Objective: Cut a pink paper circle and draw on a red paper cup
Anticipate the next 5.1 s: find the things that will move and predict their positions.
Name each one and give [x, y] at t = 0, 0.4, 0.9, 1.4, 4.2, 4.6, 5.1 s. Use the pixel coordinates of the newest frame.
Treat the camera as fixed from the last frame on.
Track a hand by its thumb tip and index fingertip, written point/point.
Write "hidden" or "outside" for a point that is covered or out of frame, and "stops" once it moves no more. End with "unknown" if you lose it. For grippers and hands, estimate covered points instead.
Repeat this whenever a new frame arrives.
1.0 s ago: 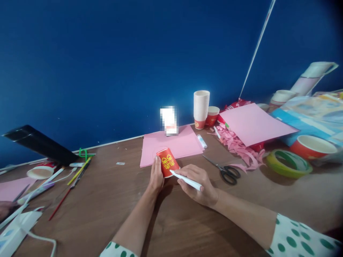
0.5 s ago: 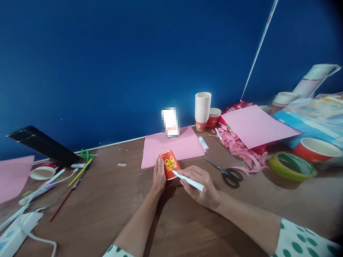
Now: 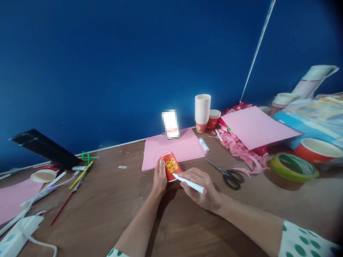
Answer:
right hand: [184, 182]/[177, 178] [184, 182]/[177, 177] [186, 180]/[181, 177] [184, 190]/[178, 184] [185, 183]/[177, 179] stops

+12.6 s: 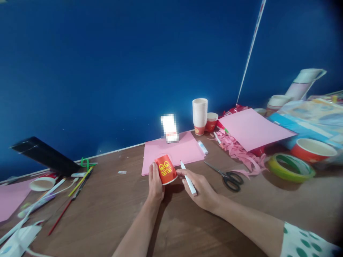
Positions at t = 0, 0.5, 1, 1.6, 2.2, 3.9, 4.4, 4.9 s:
left hand: [155, 164]/[159, 162] [158, 163]/[163, 163] [159, 164]/[165, 161] [162, 165]/[166, 161] [162, 164]/[168, 162] [160, 165]/[166, 163] [161, 164]/[168, 164] [157, 163]/[165, 161]
right hand: [186, 182]/[177, 172] [186, 183]/[177, 171] [186, 180]/[177, 169] [187, 178]/[178, 168] [187, 176]/[178, 166] [188, 173]/[181, 163] stops

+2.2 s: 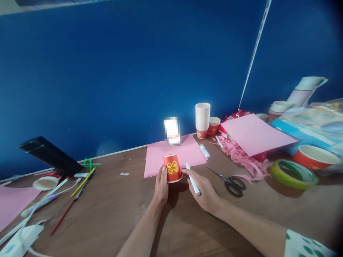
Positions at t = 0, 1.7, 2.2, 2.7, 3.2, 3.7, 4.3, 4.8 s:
white marker pen: [192, 179] [194, 176] [193, 177] [195, 177] [195, 188] [193, 192] [193, 186] [193, 185]
right hand: [190, 180]/[181, 169] [191, 177]/[184, 167] [191, 177]/[183, 167] [190, 178]/[184, 167] [192, 188]/[185, 182] [188, 191]/[181, 185] [189, 187]/[184, 180] [189, 187]/[185, 181]

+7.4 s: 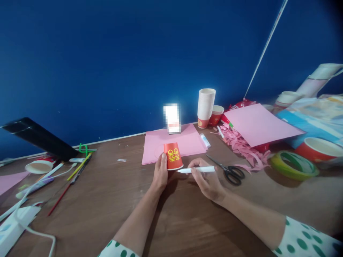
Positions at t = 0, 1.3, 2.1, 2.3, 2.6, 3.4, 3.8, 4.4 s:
white marker pen: [196, 170] [196, 169] [196, 168] [196, 167] [197, 167] [198, 165] [198, 165] [203, 160]
right hand: [192, 168]/[190, 170] [191, 166]/[190, 171] [191, 166]/[190, 170] [192, 165]/[191, 170] [193, 165]/[191, 169] [194, 163]/[193, 169] [194, 163]/[193, 169] [198, 159]/[194, 157]

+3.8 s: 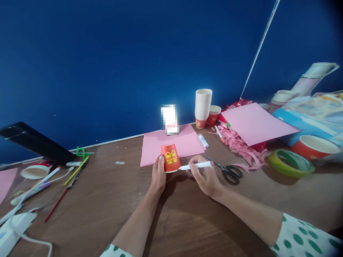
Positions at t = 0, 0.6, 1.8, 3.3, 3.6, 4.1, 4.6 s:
red paper cup with yellow print: [170, 158] [169, 158] [163, 154] stops
white marker pen: [196, 166] [201, 161] [193, 164] [189, 161] stops
left hand: [162, 156]/[167, 156] [159, 155]/[166, 154] [154, 154]/[161, 150] stops
right hand: [192, 164]/[191, 169] [196, 160]/[191, 158] [189, 164]/[185, 158] [187, 164]/[182, 153] [188, 166]/[182, 155] stops

